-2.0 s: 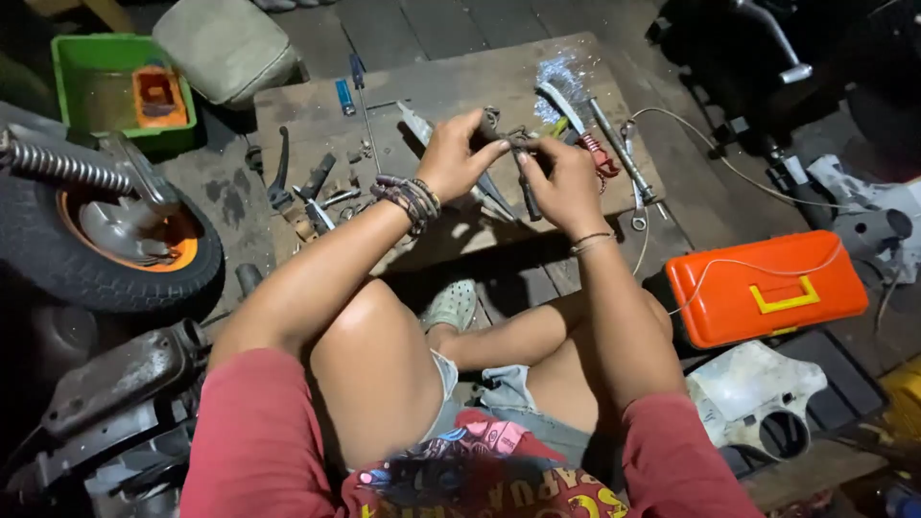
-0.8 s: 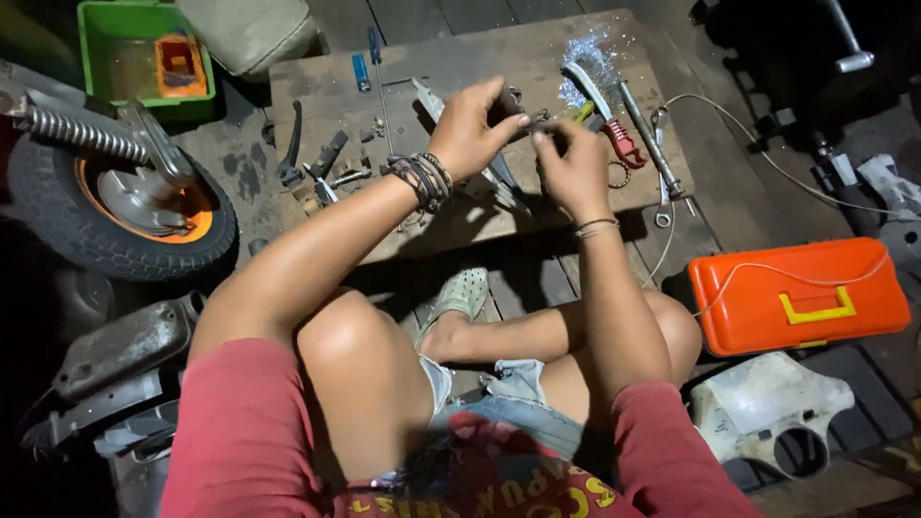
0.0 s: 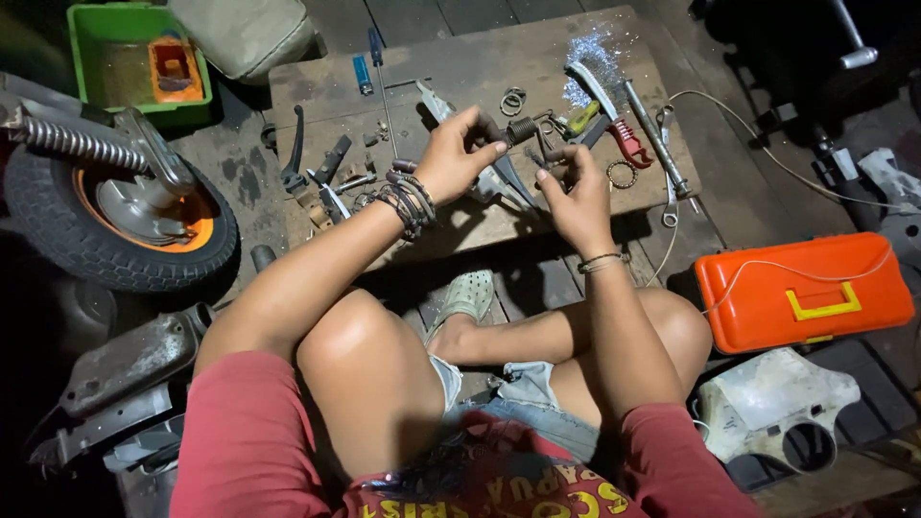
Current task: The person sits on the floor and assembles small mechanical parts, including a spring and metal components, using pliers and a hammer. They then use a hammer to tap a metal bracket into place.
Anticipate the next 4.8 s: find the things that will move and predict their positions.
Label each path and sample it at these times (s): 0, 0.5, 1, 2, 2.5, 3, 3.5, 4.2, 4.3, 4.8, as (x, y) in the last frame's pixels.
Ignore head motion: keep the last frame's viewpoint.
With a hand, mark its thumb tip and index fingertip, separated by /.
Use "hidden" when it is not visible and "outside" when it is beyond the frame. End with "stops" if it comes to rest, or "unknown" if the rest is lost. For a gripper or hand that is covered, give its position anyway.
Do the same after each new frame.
rusty cylindrical metal part: (491, 129) (500, 140) (501, 144) (500, 150) (500, 153) (495, 140) (497, 136) (499, 144) stops
left hand: (501, 145)/(496, 139) (505, 156)/(506, 146) (507, 161)/(507, 154) (504, 170)/(505, 163) (503, 171)/(503, 163) (502, 156)/(502, 147) stops
right hand: (544, 174)/(551, 157) (540, 174)/(540, 163) (547, 177)/(550, 165) (545, 185)/(547, 171) (550, 180)/(551, 167) (538, 174)/(539, 164) (559, 158)/(565, 144) (556, 167)/(555, 155) (552, 168)/(547, 159) (544, 177)/(545, 168)

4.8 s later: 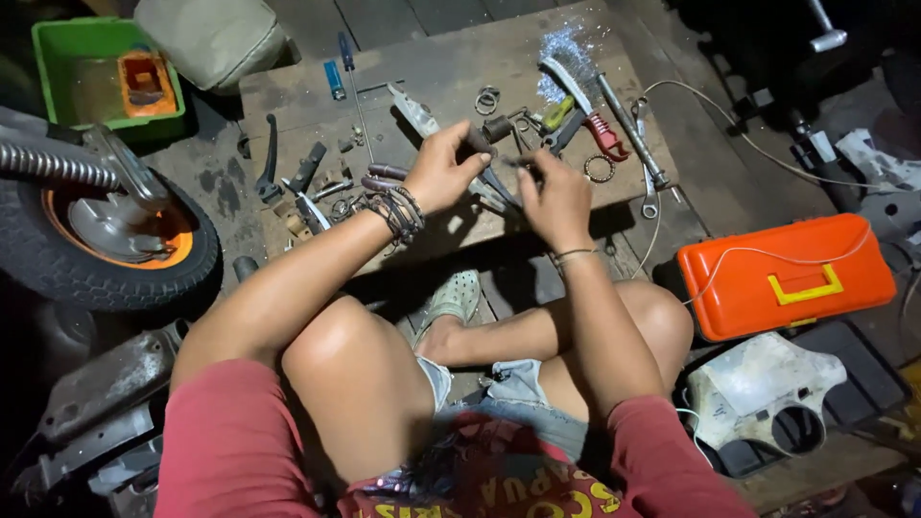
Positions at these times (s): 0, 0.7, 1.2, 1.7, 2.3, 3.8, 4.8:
right hand: (523, 175)/(523, 165) (520, 172)/(522, 163) (529, 167)/(526, 156) (520, 180)/(521, 169) (533, 162)/(535, 144) (535, 161)/(522, 162) (530, 165)/(531, 159)

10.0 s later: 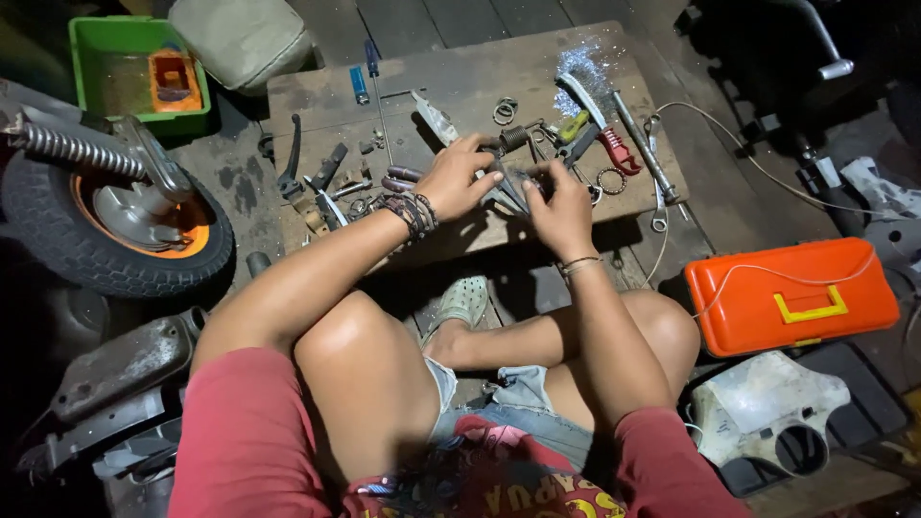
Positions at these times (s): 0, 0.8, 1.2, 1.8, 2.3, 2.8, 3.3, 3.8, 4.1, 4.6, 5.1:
rusty cylindrical metal part: (491, 163) (498, 161) (497, 162) (500, 160) (496, 156) (514, 166) (516, 172) (514, 169) (511, 163) stops
small dark metal tool: (530, 174) (525, 170) (528, 173) (528, 170) (536, 167) (540, 163) (543, 165) (539, 167) (541, 170) (529, 170) (544, 161)
left hand: (500, 173)/(490, 177) (502, 170)/(493, 171) (504, 172)/(494, 173) (504, 169)/(496, 172) (501, 164)/(494, 166) (514, 177)/(510, 173) (522, 186)/(510, 173) (521, 181)/(511, 166) (511, 174)/(507, 161) (506, 177)/(494, 165) (506, 176)/(498, 164)
right hand: (530, 188)/(531, 175) (522, 179)/(524, 167) (526, 186)/(528, 171) (526, 181)/(528, 166) (534, 182)/(536, 168) (530, 176)/(531, 175) (534, 169)/(534, 180) (532, 173)/(526, 186) (551, 163)/(532, 179) (533, 181)/(532, 175) (545, 175)/(542, 177)

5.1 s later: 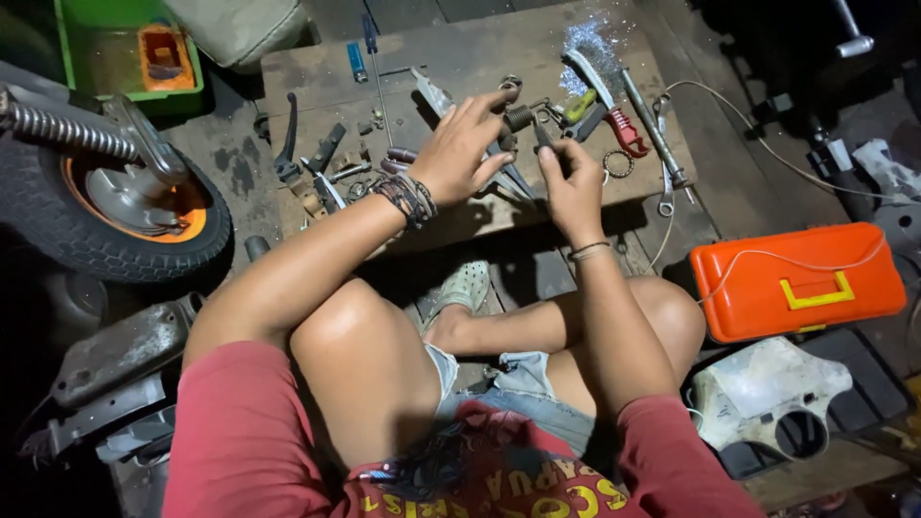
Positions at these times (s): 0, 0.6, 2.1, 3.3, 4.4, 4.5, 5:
rusty cylindrical metal part: (507, 141) (515, 153) (502, 135) (491, 130) stops
small dark metal tool: (544, 140) (543, 147) (529, 152) (518, 160) (514, 159) (526, 153) (521, 149)
right hand: (545, 154)/(542, 156) (537, 149)/(532, 164) (527, 159)/(524, 156) (517, 170)/(518, 164) (515, 169)/(514, 165) (529, 163)/(525, 158) (524, 162)/(523, 154)

